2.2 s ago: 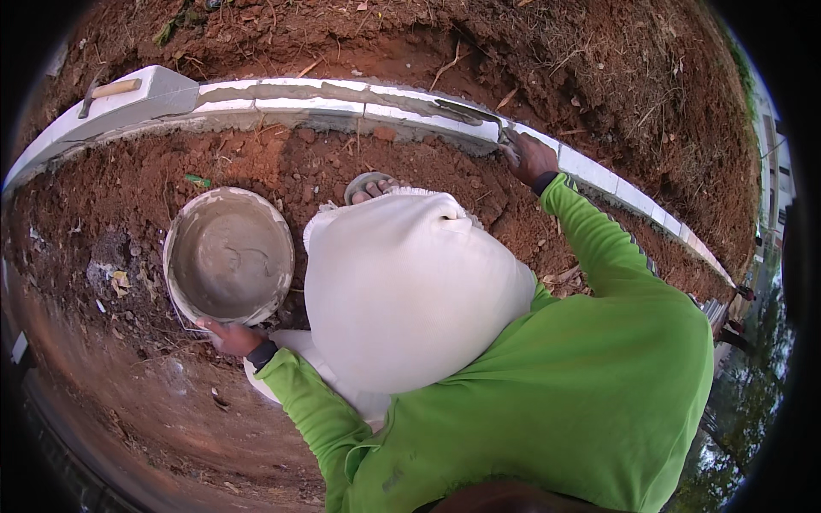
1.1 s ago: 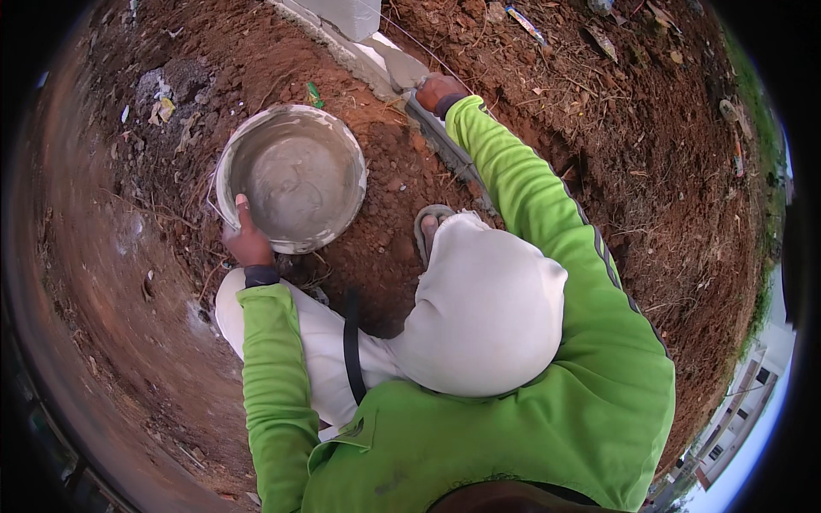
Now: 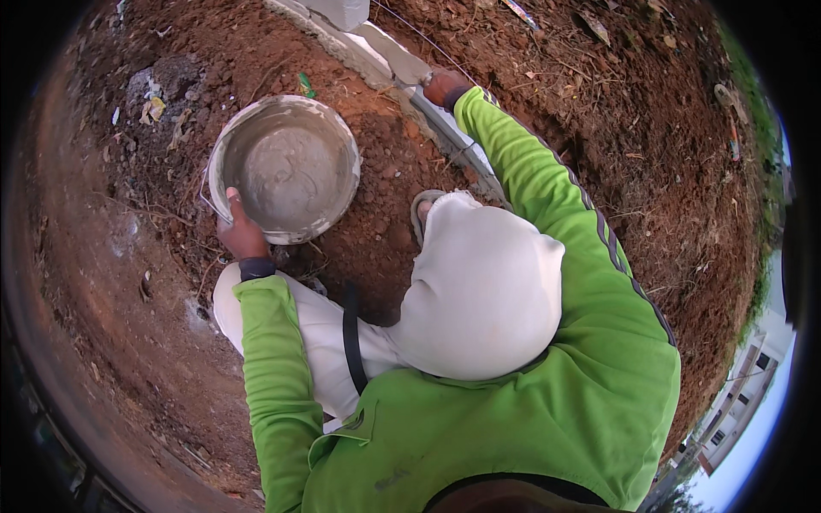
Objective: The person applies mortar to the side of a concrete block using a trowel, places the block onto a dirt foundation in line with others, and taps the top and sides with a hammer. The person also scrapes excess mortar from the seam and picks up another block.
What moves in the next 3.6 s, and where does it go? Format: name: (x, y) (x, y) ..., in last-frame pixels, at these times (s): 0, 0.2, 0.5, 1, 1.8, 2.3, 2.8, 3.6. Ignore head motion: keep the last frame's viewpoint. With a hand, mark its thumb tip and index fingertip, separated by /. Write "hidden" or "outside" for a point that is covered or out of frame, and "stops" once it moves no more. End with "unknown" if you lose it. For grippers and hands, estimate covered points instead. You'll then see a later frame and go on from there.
metal trowel with wooden handle: (408, 68) (423, 78) (435, 98) (474, 140) (525, 214) (544, 250) (541, 253) (544, 228)
left hand: (231, 189)/(233, 191) (230, 191)/(233, 192) (228, 190)/(233, 191) (224, 192)/(228, 197) (224, 192)/(224, 210) (223, 194)/(223, 209) (215, 195)/(220, 211) (216, 196)/(222, 211)
right hand: (424, 85)/(430, 87) (437, 99)/(443, 99) (456, 116)/(464, 118) (490, 163)/(499, 158) (535, 241)/(544, 236) (550, 278)/(557, 277) (552, 265)/(539, 274) (540, 254)/(548, 258)

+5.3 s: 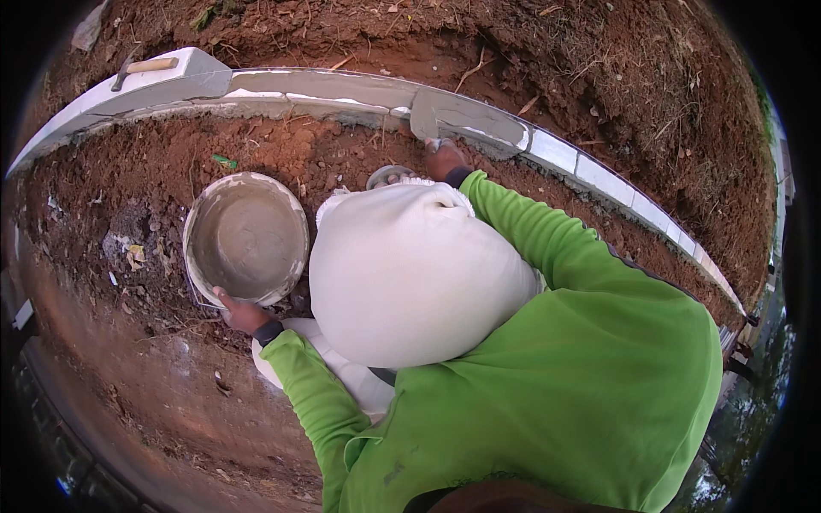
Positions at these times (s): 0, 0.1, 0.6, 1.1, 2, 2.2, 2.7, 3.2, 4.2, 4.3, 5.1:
metal trowel with wooden handle: (425, 119) (382, 117) (265, 123) (234, 135) (205, 90) (189, 99) (170, 223) (250, 227) (224, 254) (226, 259) (240, 256)
left hand: (216, 288)/(229, 290) (216, 298)/(225, 297) (221, 310)/(225, 307) (224, 320)/(235, 315) (222, 296)/(232, 295) (224, 297)/(229, 298) (237, 384)/(226, 388) unknown
right hand: (427, 139)/(435, 153) (382, 135)/(393, 147) (268, 156)/(273, 155) (248, 161)/(252, 159) (199, 99)/(194, 114) (171, 120)/(165, 140) (195, 206)/(211, 198) (244, 200)/(238, 175) (219, 231)/(212, 201) (221, 235)/(214, 205) (230, 227)/(221, 217)

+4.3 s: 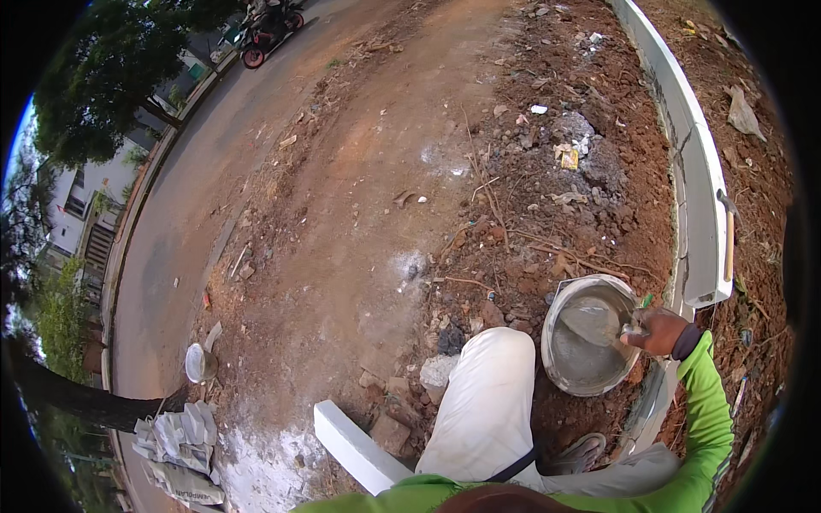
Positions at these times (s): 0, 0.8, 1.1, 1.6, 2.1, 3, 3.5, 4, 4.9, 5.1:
metal trowel with wooden handle: (597, 323) (599, 343) (602, 344) (613, 340) (629, 328) (656, 349) (642, 341) (644, 341) (648, 340) (632, 387)
white concrete block: (359, 449) hidden hidden hidden hidden (315, 257) (502, 191) (532, 197) (532, 226) (533, 240)
right hand: (626, 340)/(638, 323) (631, 354)/(634, 339) (634, 354)/(646, 351) (644, 354)/(657, 345) (658, 347)/(669, 338) (684, 381)/(694, 357) (659, 371)/(670, 360) (636, 317)/(640, 311) (668, 354)/(680, 346) (655, 402)/(665, 395)

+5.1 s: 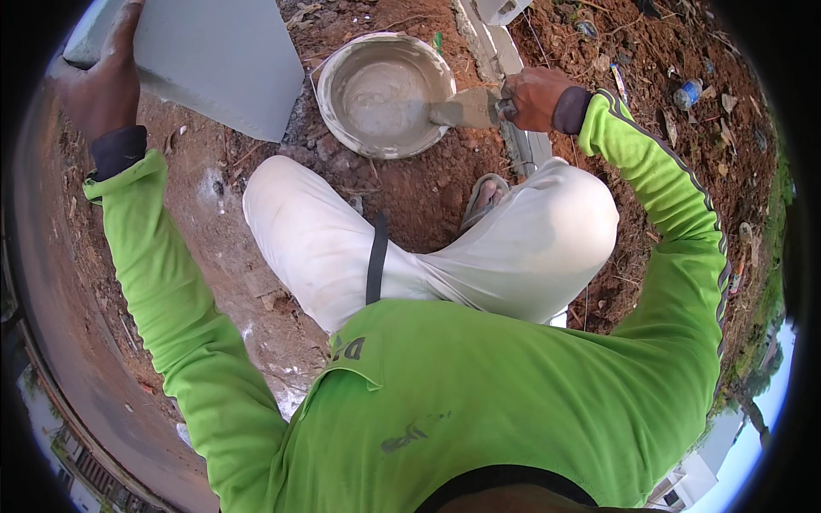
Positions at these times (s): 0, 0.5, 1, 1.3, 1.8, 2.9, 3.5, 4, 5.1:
metal trowel with wooden handle: (470, 109) (445, 108) (421, 107) (434, 91) hidden outside outside (413, 108) (438, 91)
white concrete block: (212, 62) (209, 81) (206, 69) (192, 43) (188, 31) (175, 31) (176, 23) (197, 47) (195, 47)
right hand: (508, 107)/(515, 97) (425, 76)/(426, 68) (460, 110)/(477, 118) (480, 105)/(491, 119) outside outside outside (436, 101)/(446, 89) (490, 92)/(489, 106)

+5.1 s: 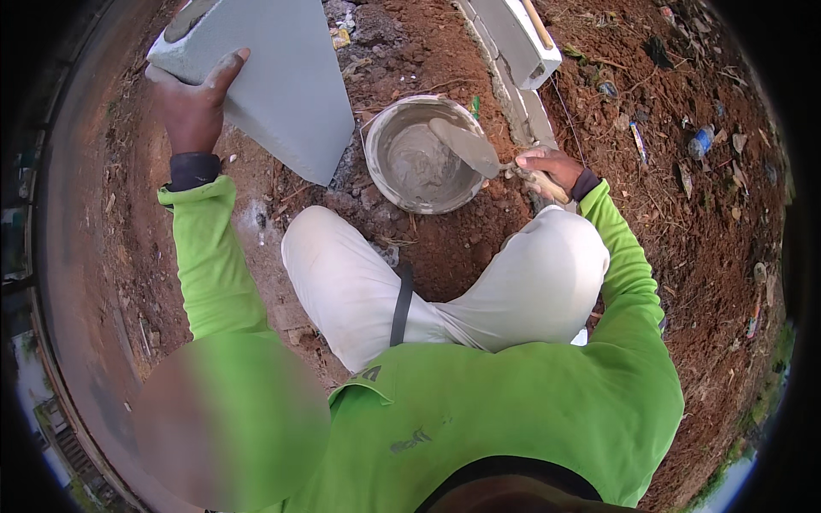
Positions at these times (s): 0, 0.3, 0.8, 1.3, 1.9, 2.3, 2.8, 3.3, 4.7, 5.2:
metal trowel with wooden handle: (475, 153) outside outside outside outside outside (352, 17) (235, 16) (451, 187) (451, 187)
white concrete block: (269, 83) (269, 57) (266, 61) (264, 63) (265, 62) (256, 73) (249, 71) (257, 78) (190, 59) (679, 99)
left hand: (247, 52)/(191, 46) (250, 50)/(192, 39) (254, 53)/(194, 41) (255, 48)/(195, 38) (254, 45)/(193, 35) (251, 49)/(193, 40) (237, 51)/(182, 47) (234, 54)/(179, 48) (153, 129)/(116, 105) unknown
right hand: (520, 156)/(519, 169) (480, 29)/(461, 20) (422, 5)/outside (400, 13)/outside (409, 3)/outside outside outside/(446, 28) (297, 12)/(318, 36) (382, 143)/(375, 55) unknown

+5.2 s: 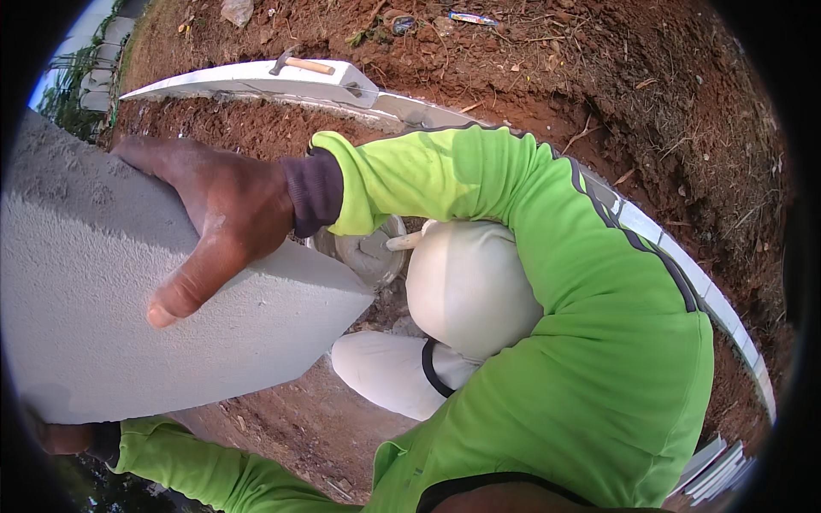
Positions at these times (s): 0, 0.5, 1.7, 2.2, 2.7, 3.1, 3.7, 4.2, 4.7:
white concrete block: (167, 295) (515, 28) (469, 108) (475, 113) (474, 118) (475, 119) (476, 119) (469, 108) (424, 105)

